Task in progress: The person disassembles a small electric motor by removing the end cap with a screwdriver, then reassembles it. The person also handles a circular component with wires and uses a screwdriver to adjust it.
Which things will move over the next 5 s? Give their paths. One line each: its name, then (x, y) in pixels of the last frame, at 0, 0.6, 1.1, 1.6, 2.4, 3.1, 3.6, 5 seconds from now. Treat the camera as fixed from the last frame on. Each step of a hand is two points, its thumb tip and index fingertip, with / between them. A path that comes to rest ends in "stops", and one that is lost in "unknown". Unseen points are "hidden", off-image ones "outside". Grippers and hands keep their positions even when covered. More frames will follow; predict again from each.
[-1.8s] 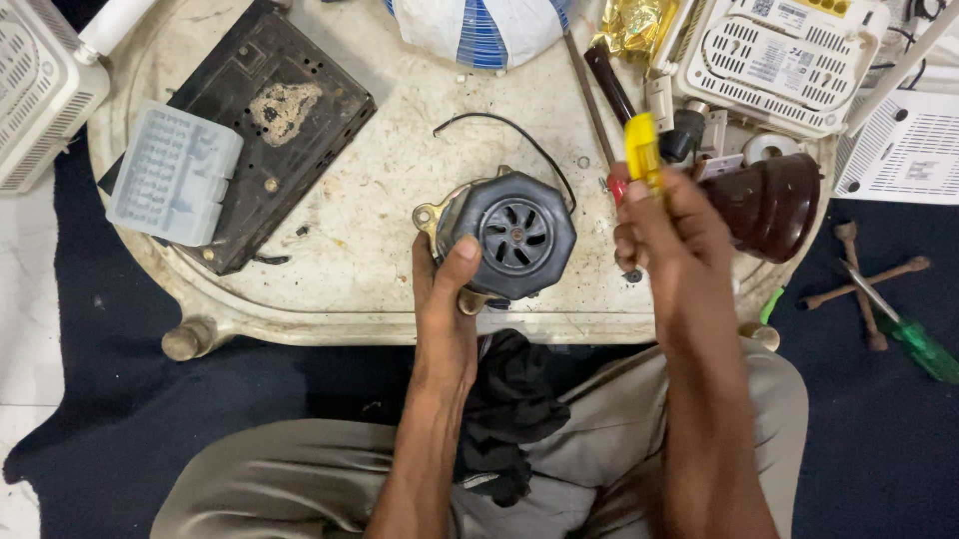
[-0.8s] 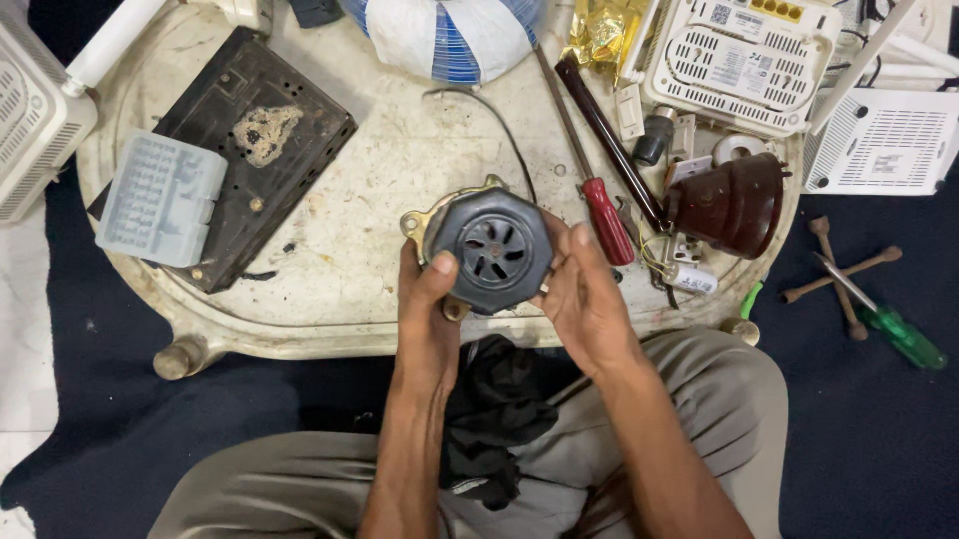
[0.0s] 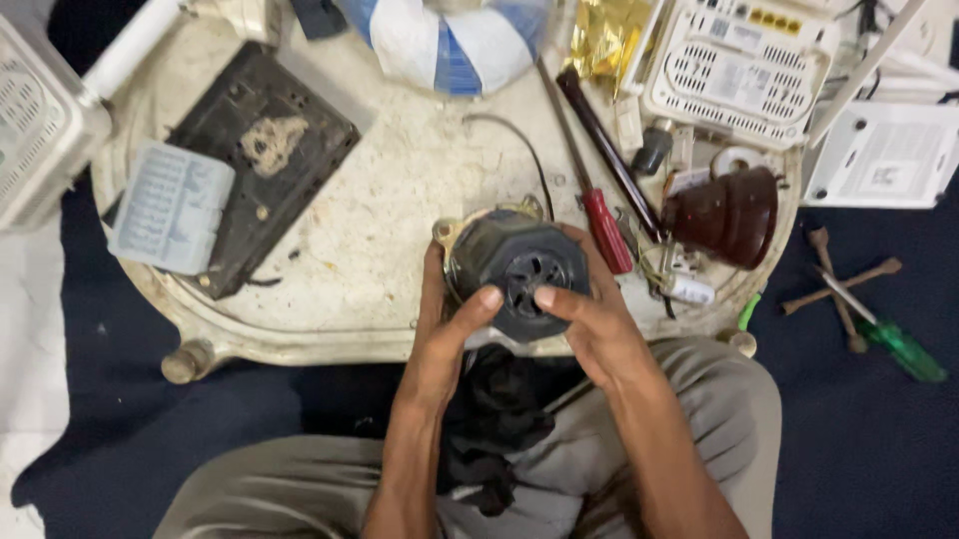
electric motor with brass flange: (491, 247) (504, 228) (495, 260) (510, 296) (496, 331) (503, 344) (500, 352) (505, 306)
black vented motor cover: (524, 280) (498, 306) (476, 339) (454, 362) hidden hidden hidden (487, 389)
left hand: (495, 293)/(457, 228) (390, 251)/(465, 220) (417, 249)/(466, 241) (431, 291)/(456, 243) (415, 320)/(464, 267) (397, 319)/(470, 268) (382, 321)/(468, 277) (428, 290)/(460, 247)
right hand: (546, 295)/(545, 232) (492, 360)/(566, 235) (468, 386)/(513, 288) (492, 350)/(502, 369) (511, 405)/(560, 380) (489, 387)/(569, 396) (566, 406)/(587, 340) (477, 380)/(584, 322)

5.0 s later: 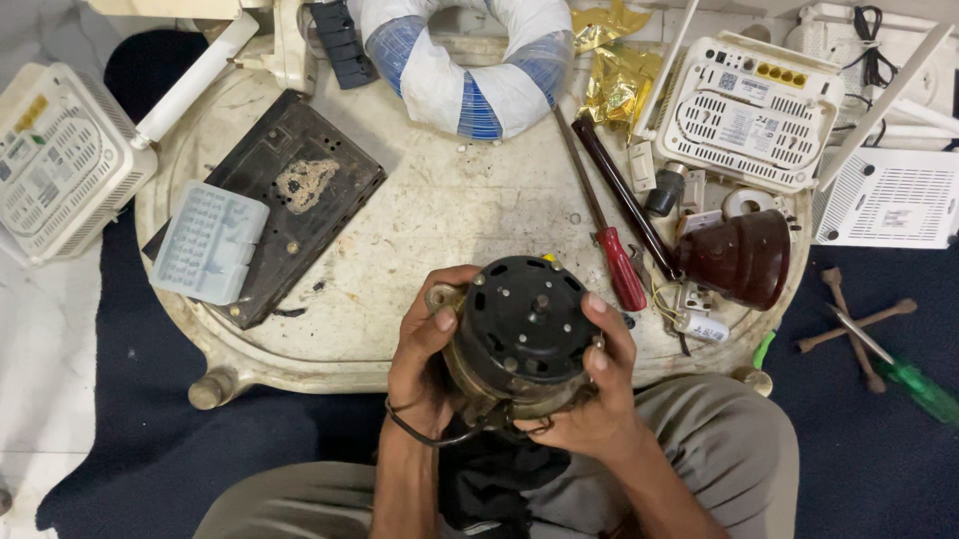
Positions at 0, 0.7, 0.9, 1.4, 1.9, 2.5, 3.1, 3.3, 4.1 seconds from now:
electric motor with brass flange: (520, 332) (530, 320) (508, 333) (483, 345) (486, 351) (499, 350) (508, 352) (504, 343) (509, 341)
black vented motor cover: (502, 412) (502, 399) (498, 419) (484, 428) (489, 431) hidden hidden hidden (498, 429)
left hand: (448, 316)/(478, 276) (467, 299)/(443, 230) (490, 304)/(489, 282) (472, 313)/(463, 298) (463, 305)/(450, 298) (438, 318)/(485, 313) (472, 313)/(498, 320) (458, 307)/(498, 301) (485, 350)/(492, 286)
right hand: (491, 404)/(597, 348) (500, 416)/(595, 311) (499, 425)/(552, 326) (499, 439)/(498, 339) (502, 438)/(495, 336) (508, 428)/(522, 365) (504, 429)/(530, 354) (502, 428)/(535, 343) (500, 456)/(553, 309)

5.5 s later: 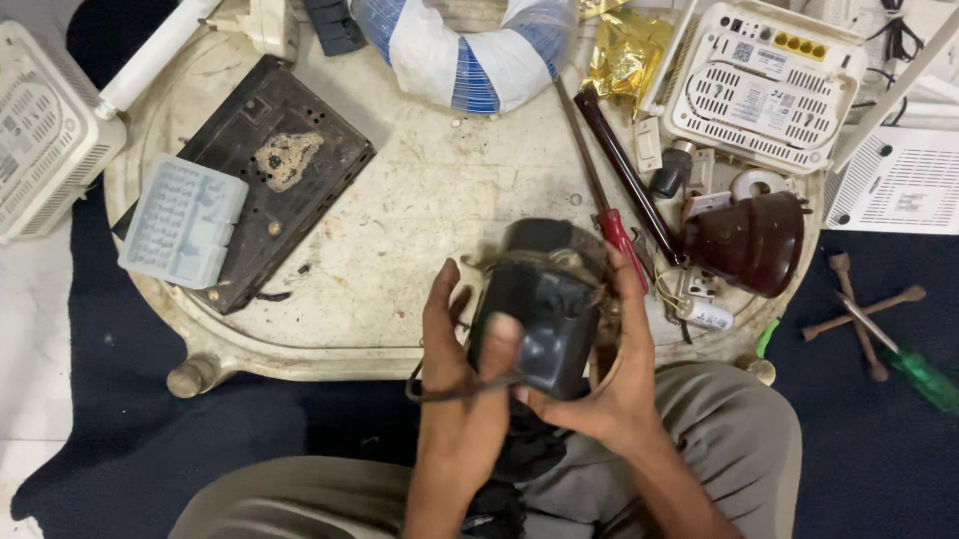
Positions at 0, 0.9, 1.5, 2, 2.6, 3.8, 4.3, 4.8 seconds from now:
electric motor with brass flange: (547, 258) (568, 256) (599, 294) (616, 288) (633, 287) stops
black vented motor cover: (535, 329) (513, 318) (545, 350) (535, 353) (501, 359) (510, 327) stops
left hand: (509, 307)/(443, 265) (566, 366)/(481, 257) (570, 411)/(524, 282) (561, 421)/(513, 281) (507, 422)/(474, 292) (526, 364)/(470, 256) (522, 360)/(469, 252) (510, 352)/(468, 253)
right hand: (524, 396)/(611, 242) (577, 380)/(642, 246) (645, 298)/(602, 272) (687, 282)/(634, 275) (722, 274)/(658, 251) (698, 279)/(646, 255) (708, 276)/(641, 251) (705, 280)/(636, 257)

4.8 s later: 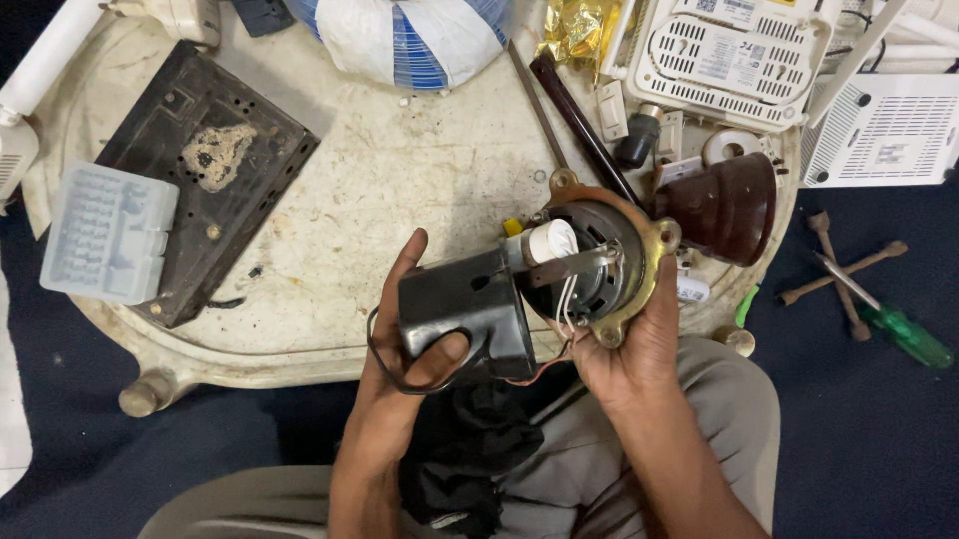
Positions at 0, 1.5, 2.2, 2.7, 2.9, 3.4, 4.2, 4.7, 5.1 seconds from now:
electric motor with brass flange: (593, 262) (586, 287) (578, 281) (580, 279) (575, 279) (598, 269) stops
black vented motor cover: (465, 319) (454, 305) (449, 303) (454, 301) (455, 301) (477, 334) stops
left hand: (464, 345)/(418, 240) (467, 332)/(418, 250) (467, 325)/(414, 249) (468, 324)/(413, 250) (476, 326)/(419, 246) (493, 371)/(431, 288) (501, 391)/(434, 292) stops
right hand: (673, 251)/(603, 230) (537, 340)/(693, 274) (536, 331)/(679, 256) (540, 322)/(668, 253) (547, 314)/(655, 241) (668, 258)/(632, 245) (691, 247)/(603, 232) (693, 251)/(593, 237) (693, 257)/(587, 247)

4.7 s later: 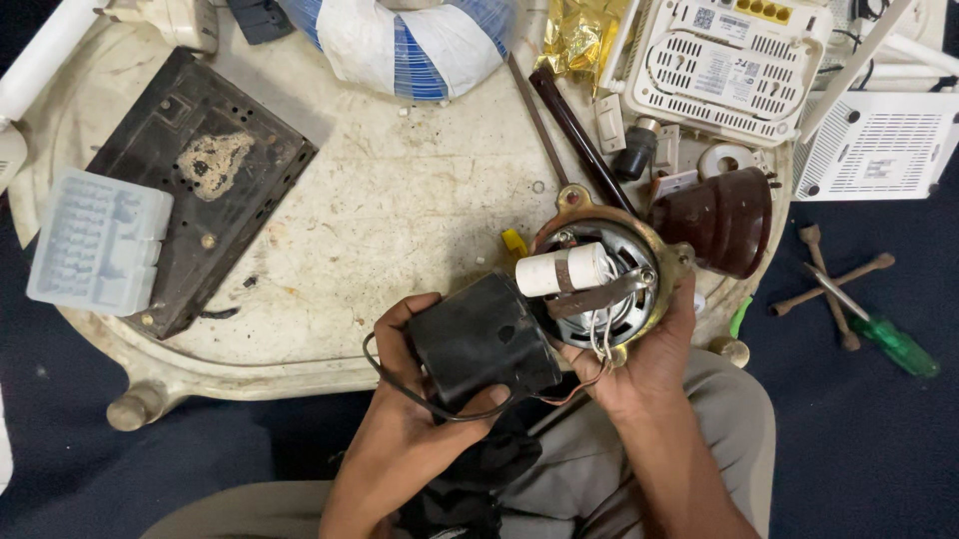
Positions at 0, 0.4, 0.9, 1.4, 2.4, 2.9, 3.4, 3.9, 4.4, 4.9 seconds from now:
electric motor with brass flange: (599, 280) (596, 282) (590, 276) (598, 276) (583, 276) (585, 271) (580, 272) (594, 265) (581, 272) (574, 274)
black vented motor cover: (479, 346) (476, 349) (467, 330) (462, 326) (451, 329) (438, 316) (416, 339) (434, 314) (429, 320) (399, 320)
left hand: (502, 401)/(435, 300) (501, 401)/(434, 300) (491, 373)/(415, 300) (486, 371)/(414, 295) (484, 349)/(377, 277) (473, 330)/(356, 261) (461, 367)/(374, 281) (475, 337)/(362, 275) (470, 334)/(346, 288) (456, 344)/(334, 284)
right hand: (694, 260)/(594, 245) (693, 266)/(587, 254) (686, 263)/(608, 237) (666, 274)/(626, 251) (567, 306)/(664, 246) (620, 285)/(652, 229) (616, 288)/(645, 224) (674, 253)/(609, 227) (658, 257)/(575, 240) (642, 269)/(595, 249)

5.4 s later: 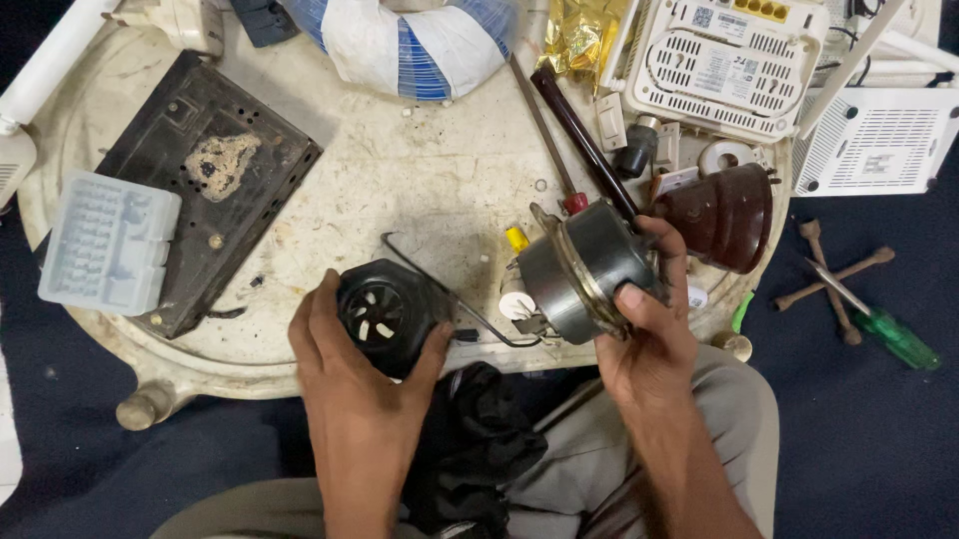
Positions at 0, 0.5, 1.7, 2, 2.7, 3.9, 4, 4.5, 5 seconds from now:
electric motor with brass flange: (584, 273) (591, 264) (592, 266) (588, 268) (558, 264) (534, 261) (531, 257) (534, 256) (533, 289)
black vented motor cover: (387, 316) (424, 306) (373, 284) (389, 279) (462, 271) (457, 282) (452, 282) (460, 306) (390, 288)
left hand: (443, 333)/(324, 276) (389, 312)/(377, 274) (351, 288)/(304, 266) (382, 296)/(299, 245) (460, 307)/(393, 218) (495, 307)/(410, 217) (490, 306)/(406, 217) (509, 334)/(404, 240) (441, 340)/(285, 220)
right hand: (628, 296)/(641, 221) (670, 255)/(610, 231) (684, 263)/(566, 243) (682, 257)/(570, 234) (606, 245)/(544, 238) (545, 295)/(532, 232) (538, 301)/(530, 231) (570, 276)/(546, 261) (496, 350)/(597, 233)

